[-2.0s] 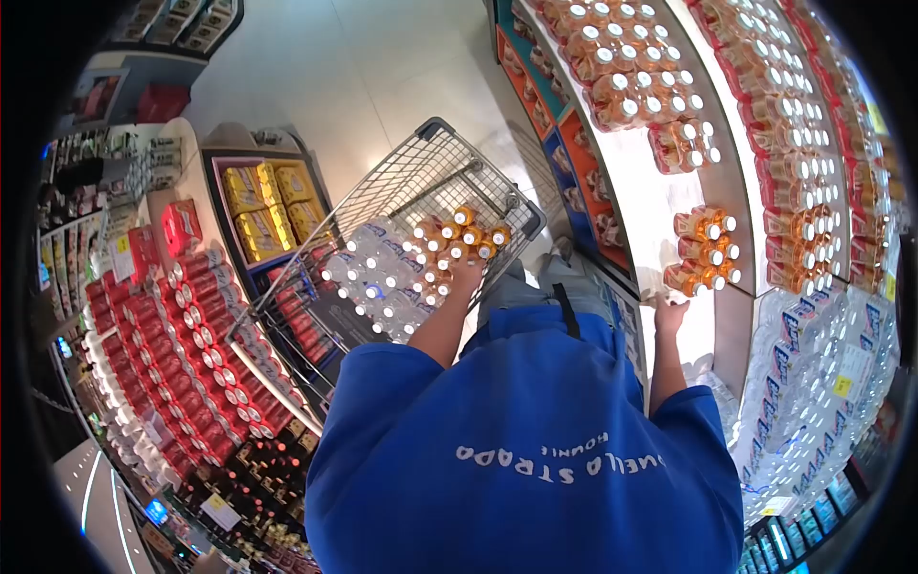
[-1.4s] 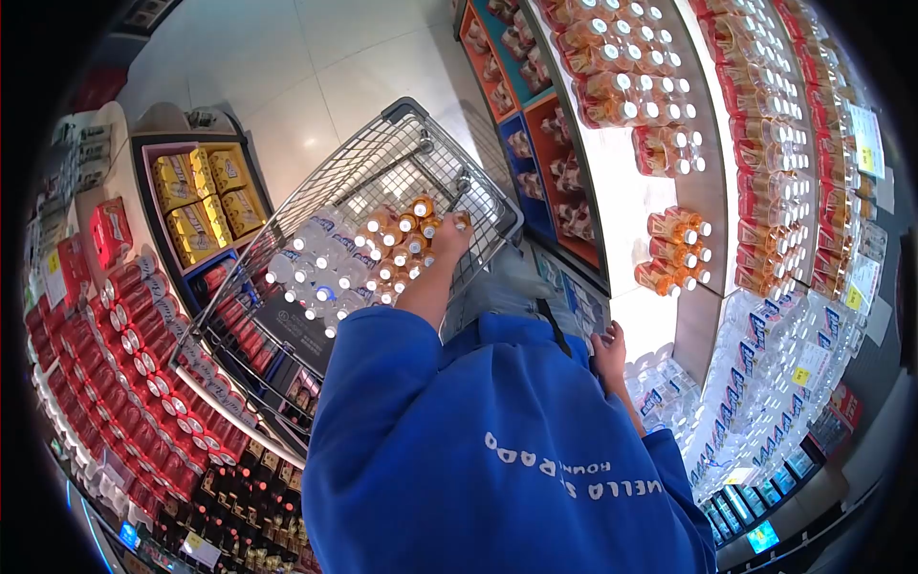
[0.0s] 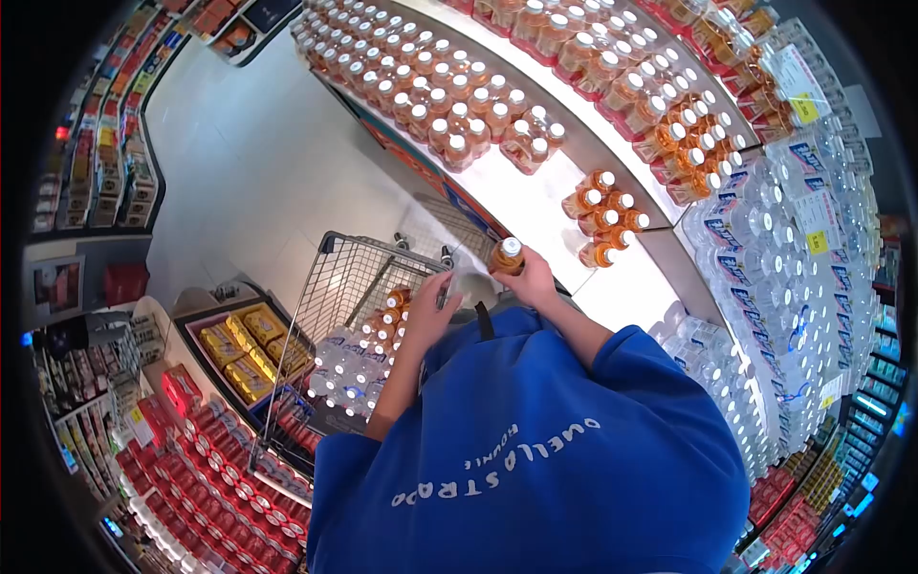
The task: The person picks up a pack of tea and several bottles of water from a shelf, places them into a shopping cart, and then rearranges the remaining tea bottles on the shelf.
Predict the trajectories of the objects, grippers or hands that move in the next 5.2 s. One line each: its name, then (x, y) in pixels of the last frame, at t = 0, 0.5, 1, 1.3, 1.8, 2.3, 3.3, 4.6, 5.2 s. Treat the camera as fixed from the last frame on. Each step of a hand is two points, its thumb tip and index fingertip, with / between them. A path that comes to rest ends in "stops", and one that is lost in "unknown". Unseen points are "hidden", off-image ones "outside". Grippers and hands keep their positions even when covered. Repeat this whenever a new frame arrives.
amber tea bottle with white cap: (506, 257) (564, 240) (580, 234) stops
amber tea bottle with white cap: (399, 298) (399, 298) (399, 298) (399, 298) (399, 298) (394, 294) (403, 290) (569, 217) (566, 217)
left hand: (458, 295)/(451, 274) (422, 331)/(417, 331) (419, 337)/(419, 338) (419, 342)/(419, 341) (403, 315)/(394, 315) (394, 296)/(388, 296) (394, 289)/(389, 274) (441, 326)/(434, 315) (411, 341)/(404, 343)
right hand: (496, 275)/(506, 253) (547, 250)/(569, 244) (561, 224)/(557, 230) (566, 231)/(563, 233) (532, 267)/(540, 270) (534, 308)/(545, 299) (405, 324)/(407, 271) (548, 210)/(548, 217) (514, 266)/(519, 265)

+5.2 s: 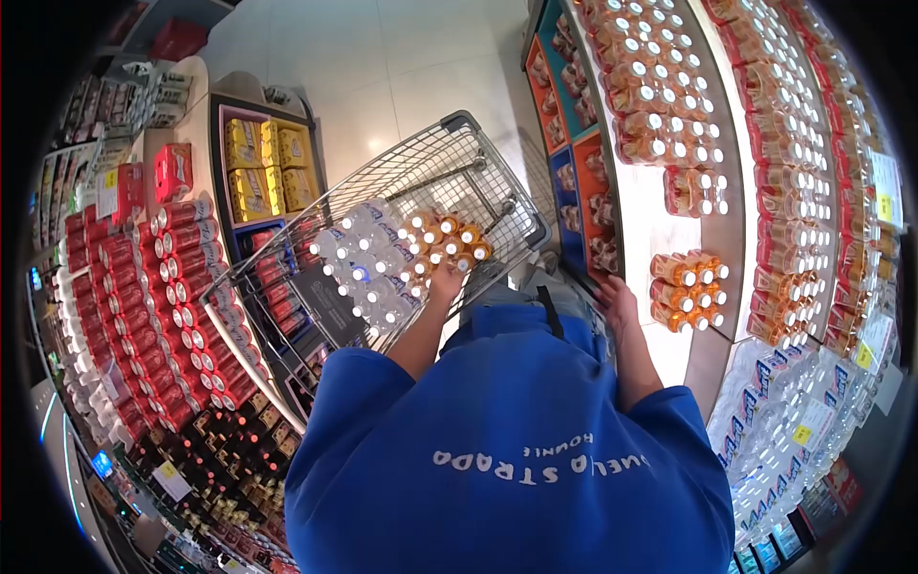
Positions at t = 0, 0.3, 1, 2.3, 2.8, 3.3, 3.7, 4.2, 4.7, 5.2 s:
amber tea bottle with white cap: (449, 225) (448, 224) (459, 232) (613, 284) (650, 327) stops
amber tea bottle with white cap: (470, 234) (470, 234) (470, 234) (470, 234) (470, 234) (470, 234) (470, 234) (470, 234) (474, 228) (489, 261)
left hand: (463, 268)/(452, 264) (458, 235)/(441, 228) (444, 238)/(438, 230) (599, 284)/(605, 261) (511, 271)/(501, 253) (506, 277)/(492, 266) (493, 276)/(488, 267) (474, 250)/(462, 245) (482, 231)/(468, 225) (454, 270)/(455, 254)
right hand: (610, 276)/(608, 276) (584, 311)/(598, 304) (567, 302)/(580, 284) (589, 296)/(611, 270) (636, 322)/(656, 322) (639, 319)/(654, 322) (639, 317)/(652, 317) (606, 340)/(632, 341) (589, 351)/(609, 340) (548, 263)/(527, 239)

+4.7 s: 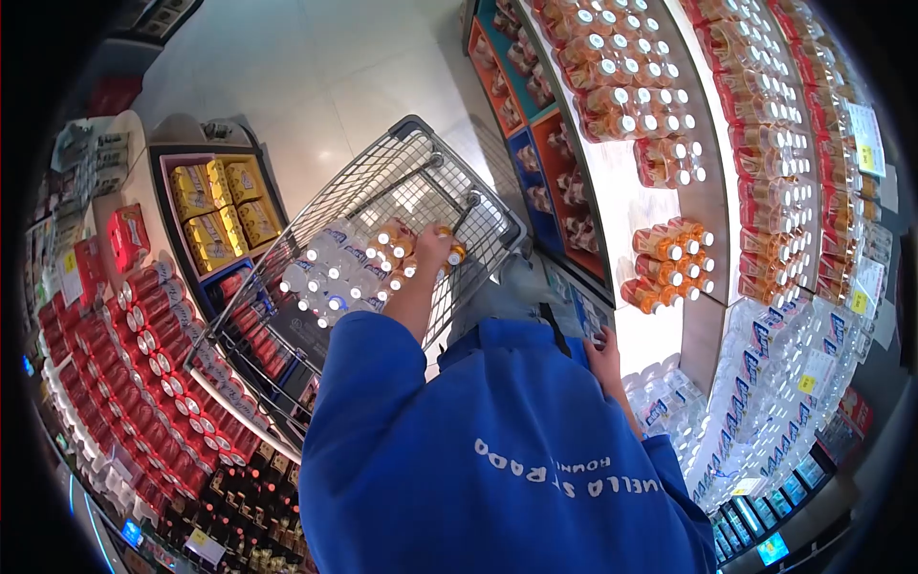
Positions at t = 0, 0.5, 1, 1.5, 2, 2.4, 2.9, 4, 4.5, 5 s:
amber tea bottle with white cap: (443, 234) (472, 292) (523, 300) (591, 281) (632, 277) (643, 281) stops
amber tea bottle with white cap: (458, 253) hidden hidden hidden hidden hidden hidden (462, 246) (477, 306) (515, 314)
left hand: (453, 237)/(437, 233) (436, 314)/(434, 296) (499, 259)/(505, 260) (612, 291)/(612, 269) (640, 290)/(646, 273) (657, 295)/(663, 277) (630, 278)/(629, 265) (462, 248)/(451, 247) (426, 295)/(418, 288) (505, 266)/(501, 262)
right hand: (584, 341)/(602, 326) (534, 281)/(506, 254) (548, 334)/(523, 286) (584, 297)/(605, 270) (610, 296)/(618, 291) (614, 307)/(606, 297) (605, 301)/(597, 296) (569, 331)/(571, 325) (540, 284)/(491, 293) (549, 335)/(514, 303)

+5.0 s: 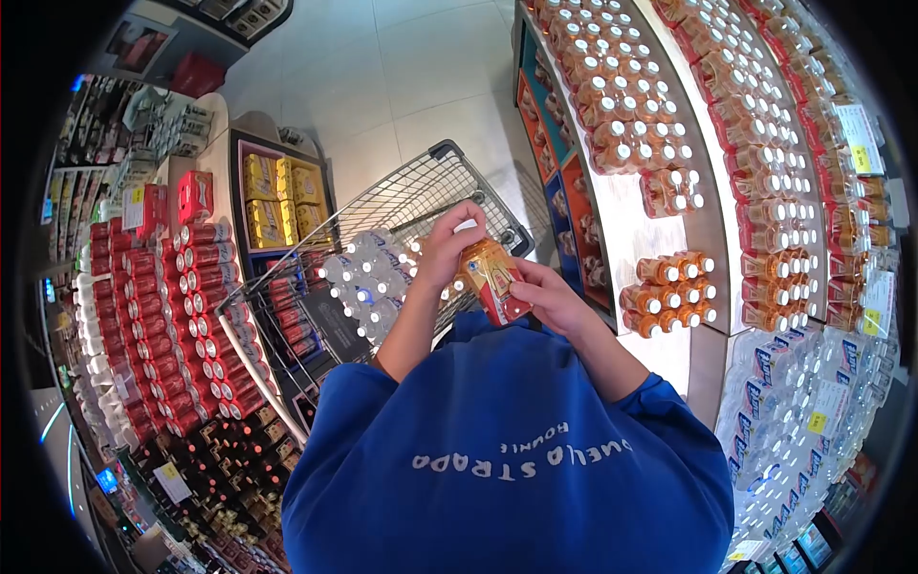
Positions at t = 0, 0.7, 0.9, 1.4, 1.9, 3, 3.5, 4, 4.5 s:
amber tea bottle with white cap: (492, 276) (582, 262) (608, 265) (633, 278) stops
shrink-wrapped four-pack of tea: hidden hidden hidden hidden hidden (440, 277) (443, 274) (444, 279) (487, 280)
left hand: (481, 224)/(481, 226) (589, 285)/(586, 257) (613, 287)/(609, 258) (635, 296)/(638, 269) (634, 289)/(637, 253) (447, 283)/(435, 279) (456, 266)/(418, 278) (442, 279)/(416, 281) (471, 310)/(475, 235)
right hand: (511, 284)/(490, 263) (577, 289)/(604, 269) (591, 309)/(618, 297) (619, 350)/(630, 353) (642, 320)/(636, 320) (561, 316)/(564, 313) (563, 340)/(574, 333) (543, 315)/(551, 303) (508, 314)/(506, 235)

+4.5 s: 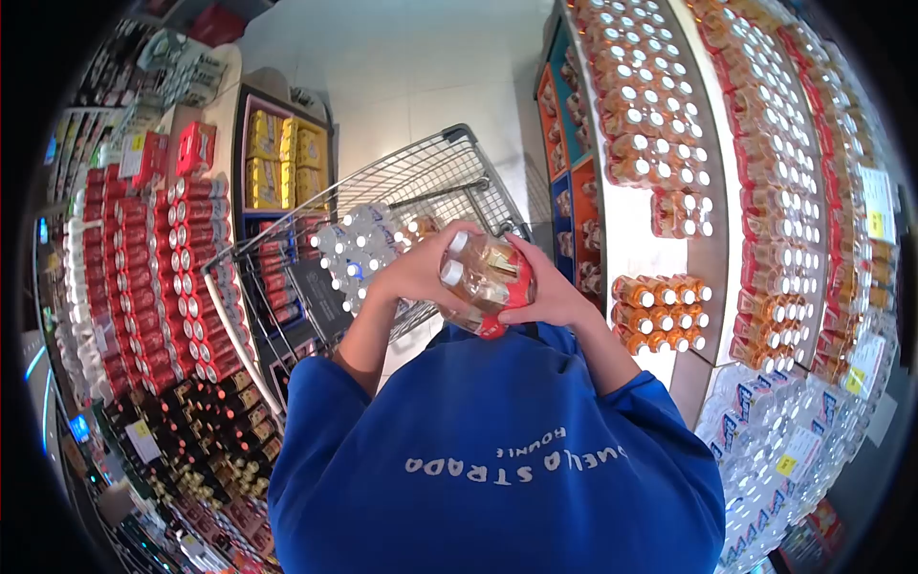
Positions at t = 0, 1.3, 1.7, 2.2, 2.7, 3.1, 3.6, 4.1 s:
shrink-wrapped four-pack of tea: (486, 278) (638, 215) stops
left hand: (467, 309)/(482, 232) (643, 243)/(640, 192) (650, 239)/(641, 179) (493, 240)/(488, 223) (407, 294)/(395, 294) (427, 270)/(411, 272) (429, 274)/(398, 286) (421, 278)/(384, 284)
right hand: (504, 318)/(512, 236) (602, 317)/(629, 300) (585, 320)/(602, 304) (535, 316)/(549, 291) (482, 304)/(485, 268) (478, 306)/(485, 272) (495, 325)/(513, 295) (526, 337)/(541, 308)

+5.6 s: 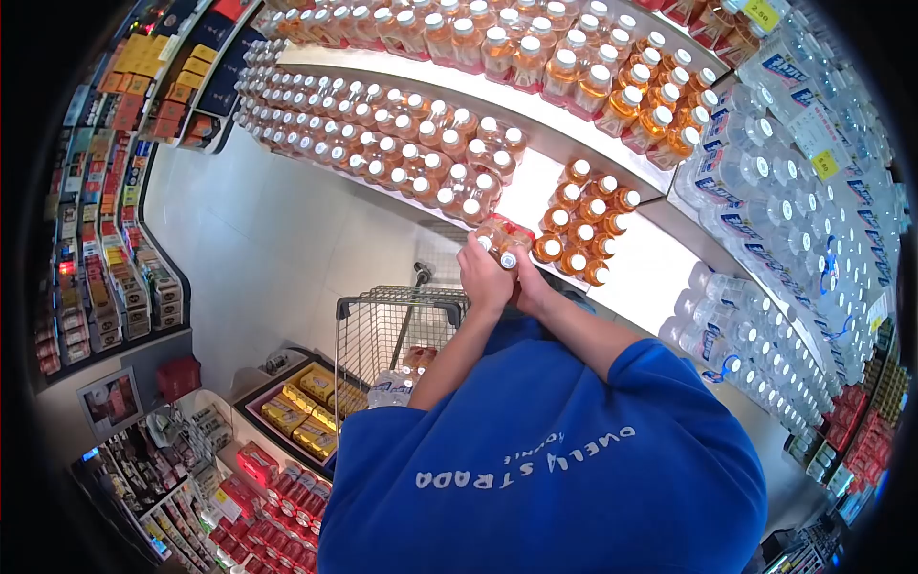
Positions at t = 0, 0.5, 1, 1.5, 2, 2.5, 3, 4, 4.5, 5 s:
shrink-wrapped four-pack of tea: (503, 241) (506, 232) (521, 210) (525, 209) (525, 209) (523, 212) (527, 210) (535, 191) (535, 186) (546, 174)
left hand: (516, 259)/(471, 232) (508, 236)/(490, 227) (515, 215)/(510, 217) (526, 209)/(519, 222) (531, 214)/(522, 222) (533, 211)/(521, 212) (540, 214)/(532, 222) (541, 196)/(517, 203) (547, 186)/(528, 200) (560, 171)/(527, 189)
right hand: (511, 247)/(489, 253) (531, 216)/(496, 222) (528, 227)/(513, 235) (532, 235)/(523, 236) (527, 231)/(522, 229) (565, 197)/(562, 180) (568, 198)/(566, 179) (577, 199)/(579, 189) (586, 210)/(580, 187) (585, 213)/(583, 186)

